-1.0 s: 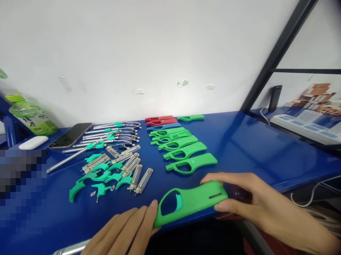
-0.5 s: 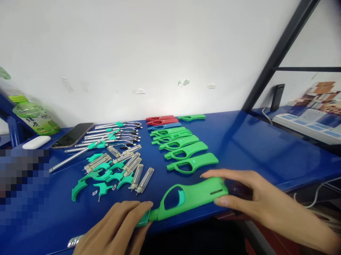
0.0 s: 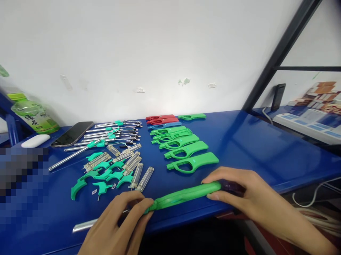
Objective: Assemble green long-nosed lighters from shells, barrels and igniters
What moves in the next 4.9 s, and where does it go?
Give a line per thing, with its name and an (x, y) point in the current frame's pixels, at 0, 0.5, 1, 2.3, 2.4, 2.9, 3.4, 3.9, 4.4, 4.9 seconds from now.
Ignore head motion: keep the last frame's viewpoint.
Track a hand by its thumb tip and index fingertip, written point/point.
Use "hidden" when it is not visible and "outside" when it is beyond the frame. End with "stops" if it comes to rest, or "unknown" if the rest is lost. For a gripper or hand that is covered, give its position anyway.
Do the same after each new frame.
green lighter shell half with label: (184, 193) (183, 196) (182, 195) (184, 195) (184, 194) (188, 184) (238, 150) (231, 153) stops
green lighter shell half with slot: (184, 199) (182, 204) (181, 203) hidden hidden (178, 206) (183, 196) (183, 194) (181, 192) (181, 204)
metal barrel with teal collar and wired igniter: hidden (93, 223) (91, 229) (93, 221) (93, 220) (95, 219) (94, 222) (92, 223) (86, 227) (92, 226)
teal plastic trigger: (175, 199) (170, 201) (169, 198) (170, 200) (171, 200) (172, 198) (170, 199) (170, 198) (168, 196) (169, 206)
clear plastic gas tank: hidden hidden hidden hidden hidden hidden (193, 186) (192, 184) (192, 179) (191, 192)
dark purple-handled screwdriver: (232, 188) (228, 195) (224, 195) (212, 193) (212, 192) (227, 186) (269, 163) (266, 178) (226, 189) (230, 160)
right hand: (207, 192)/(204, 186) (212, 193)/(202, 191) (218, 189)/(199, 187) (197, 199)/(186, 180) (198, 199)/(185, 181) (206, 186)/(196, 171) (249, 157)/(247, 153) (238, 172)/(236, 170) (204, 189)/(209, 192) (204, 161)/(206, 160)

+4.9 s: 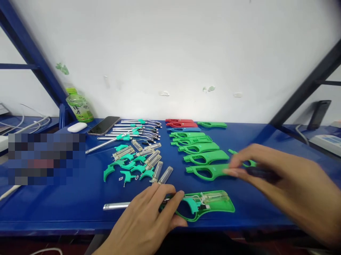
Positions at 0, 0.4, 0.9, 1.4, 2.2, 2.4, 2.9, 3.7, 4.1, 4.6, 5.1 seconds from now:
green lighter shell half with slot: (202, 206) (203, 206) (201, 208) (206, 210) (202, 208) (201, 207) (201, 206) (205, 206) (206, 204) (208, 202) (209, 200)
metal barrel with teal collar and wired igniter: (123, 205) (122, 205) (122, 205) (126, 202) (146, 197) (146, 197) (146, 197) (136, 200) (138, 198) stops
teal plastic trigger: (191, 205) (190, 205) (190, 205) (194, 206) (184, 195) (155, 170) (127, 156) hidden hidden hidden hidden
clear plastic gas tank: (214, 197) (213, 197) (212, 199) (211, 201) (214, 202) (214, 201) (213, 201) (216, 199) (214, 195) (218, 189) (216, 191)
dark purple-handled screwdriver: (261, 174) (143, 154) (200, 185) (238, 221) (241, 220) (240, 220) (239, 220) (238, 206) (236, 205) (241, 207) (247, 219)
left hand: (184, 221)/(182, 193) (185, 220)/(182, 194) (184, 219)/(184, 194) (175, 202)/(188, 195) (166, 191)/(174, 190) (145, 173)/(149, 170) (119, 152)/(121, 152) (189, 198)/(202, 192) (189, 194)/(201, 194) (188, 190)/(198, 198) (200, 195)/(205, 182)
right hand: (231, 169)/(232, 169) (140, 155)/(140, 157) (188, 186)/(181, 188) (221, 210)/(204, 195) (217, 214)/(205, 197) (217, 214)/(205, 198) (217, 212)/(206, 197) (214, 200)/(206, 195) (226, 195)/(211, 192) (235, 191)/(219, 184) (226, 197)/(215, 187)

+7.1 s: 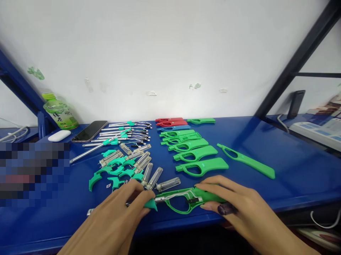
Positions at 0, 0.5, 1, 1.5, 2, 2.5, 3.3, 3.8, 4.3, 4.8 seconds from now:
green lighter shell half with label: (247, 161) (247, 161) (247, 161) (247, 161) (247, 161) (247, 161) (247, 161) (247, 161) (244, 160) (255, 164)
green lighter shell half with slot: (192, 199) (192, 199) (194, 200) (213, 194) (224, 184) stops
metal barrel with teal collar and wired igniter: (149, 204) (151, 200) (104, 217) (113, 168) (89, 139) (91, 143) (89, 148) (90, 149) (95, 147) (95, 147)
dark purple-handled screwdriver: (226, 208) (228, 211) (229, 212) (250, 205) (260, 192) (261, 192) (259, 192) (274, 188) (283, 175) (319, 183)
left hand: (146, 203)/(155, 199) (162, 199)/(164, 194) (160, 201)/(166, 204) (113, 170)/(120, 167) (105, 136)/(102, 136) (106, 143)/(102, 139) (107, 134)/(104, 129) (109, 139)/(105, 135) (109, 136)/(102, 135) (106, 134)/(102, 131)
right hand: (215, 197)/(195, 189) (211, 199)/(194, 189) (211, 202)/(191, 187) (225, 198)/(215, 187) (234, 192)/(227, 179) (233, 193)/(227, 179) (233, 192)/(226, 178) (246, 183)/(237, 175) (257, 169)/(252, 162) (282, 172)/(268, 162)

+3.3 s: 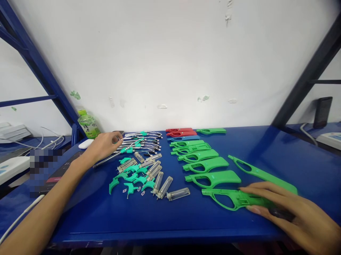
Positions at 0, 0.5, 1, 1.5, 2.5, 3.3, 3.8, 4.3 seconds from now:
green lighter shell half with label: (262, 174) (262, 174) (261, 173) (272, 179) (239, 198) (223, 153) (218, 138) (219, 138)
green lighter shell half with slot: (237, 198) (236, 199) (236, 199) (236, 199) (238, 203) (223, 156) (218, 141) (219, 140)
dark purple-handled screwdriver: (280, 212) (296, 208) (309, 194) outside (296, 213) (250, 150) (237, 132) (244, 156)
left hand: (125, 143)/(122, 139) (126, 147)/(122, 144) (126, 145)/(121, 144) (124, 142)/(121, 140) (123, 140)/(122, 140) (122, 138)/(121, 138) (123, 136)/(124, 136) (126, 135)/(130, 134)
right hand: (250, 209)/(241, 192) (261, 199)/(252, 190) (276, 185)/(271, 176) (303, 190)/(287, 178) (257, 209)/(247, 190) unknown

